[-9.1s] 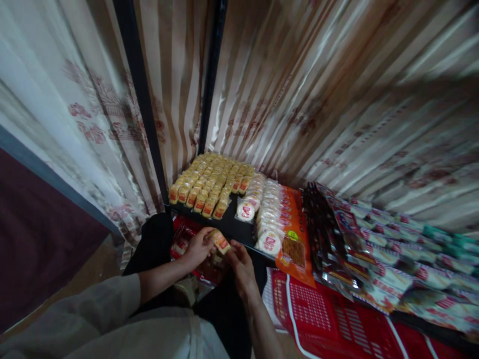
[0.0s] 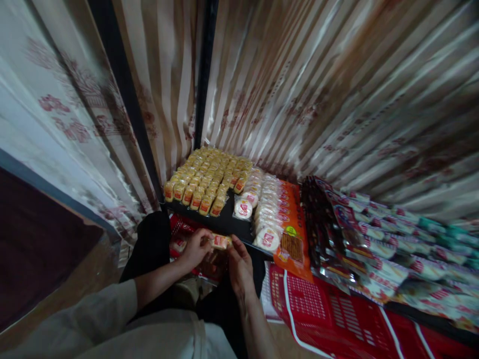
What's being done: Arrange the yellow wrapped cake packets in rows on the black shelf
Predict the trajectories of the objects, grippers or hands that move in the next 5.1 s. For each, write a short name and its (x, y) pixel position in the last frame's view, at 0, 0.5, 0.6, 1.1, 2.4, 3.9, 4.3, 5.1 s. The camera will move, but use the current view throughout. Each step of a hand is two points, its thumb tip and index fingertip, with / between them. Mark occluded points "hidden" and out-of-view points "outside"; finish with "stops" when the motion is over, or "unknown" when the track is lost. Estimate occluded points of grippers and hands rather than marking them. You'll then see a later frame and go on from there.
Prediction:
yellow wrapped cake packet: (220, 241) (241, 226) (245, 219) (242, 185) (236, 182) (236, 182) (236, 181) (232, 184)
left hand: (210, 244)/(211, 241) (230, 236)/(234, 228) (233, 235)/(237, 223) (244, 208)/(244, 201) (237, 192)/(235, 187) (236, 191)/(234, 185) (238, 192)/(237, 185) (208, 253)/(217, 247)
right hand: (230, 244)/(233, 237) (247, 225)/(249, 220) (251, 217)/(253, 211) (247, 183)/(247, 176) (241, 186)/(241, 179) (245, 186)/(238, 185) (244, 187)/(237, 184) (221, 251)/(219, 245)

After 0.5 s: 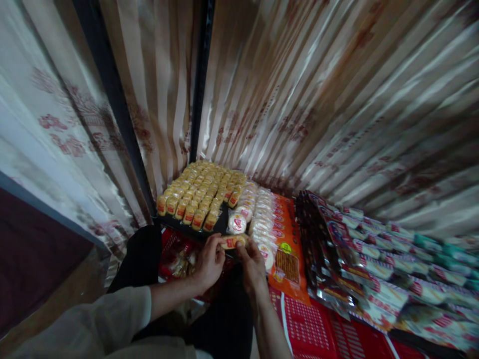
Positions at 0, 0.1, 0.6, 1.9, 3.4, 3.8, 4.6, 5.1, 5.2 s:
yellow wrapped cake packet: (234, 241) (238, 234) (236, 198) (231, 195) (230, 195) (230, 194) (227, 197) stops
left hand: (221, 252)/(226, 244) (225, 252)/(230, 238) (237, 223)/(237, 215) (231, 205)/(229, 200) (230, 204)/(228, 198) (232, 205)/(230, 198) (200, 270)/(209, 264) unknown
right hand: (239, 242)/(241, 235) (243, 233)/(245, 226) (240, 197)/(240, 190) (234, 199)/(235, 192) (238, 200)/(231, 198) (237, 200)/(231, 197) (214, 268)/(211, 261) (205, 262)/(203, 262) (204, 262)/(202, 261)

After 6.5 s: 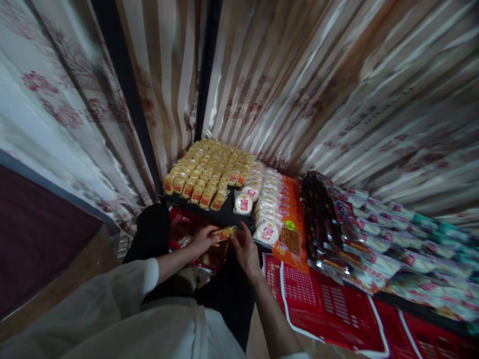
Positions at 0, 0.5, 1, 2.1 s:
yellow wrapped cake packet: (226, 232) (245, 217) (245, 182) (237, 180)
left hand: (222, 237)/(221, 231) (239, 223)/(237, 214) (246, 202)/(241, 195) (239, 189)/(235, 183)
right hand: (233, 236)/(239, 222) (248, 222)/(250, 222) (248, 185)/(250, 179) (239, 182)/(241, 180)

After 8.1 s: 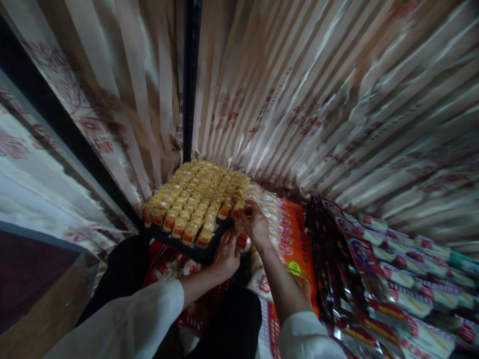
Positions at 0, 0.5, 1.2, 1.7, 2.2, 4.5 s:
left hand: (235, 249)/(238, 231) (235, 244)/(234, 226) (240, 243)/(241, 226) (238, 244)/(240, 226) (240, 247)/(240, 227) (195, 281)/(196, 279)
right hand: (241, 211)/(244, 203) (242, 211)/(244, 205) (237, 213)/(237, 205) (238, 213)/(240, 206) (244, 223)/(246, 210) (198, 287)/(191, 283)

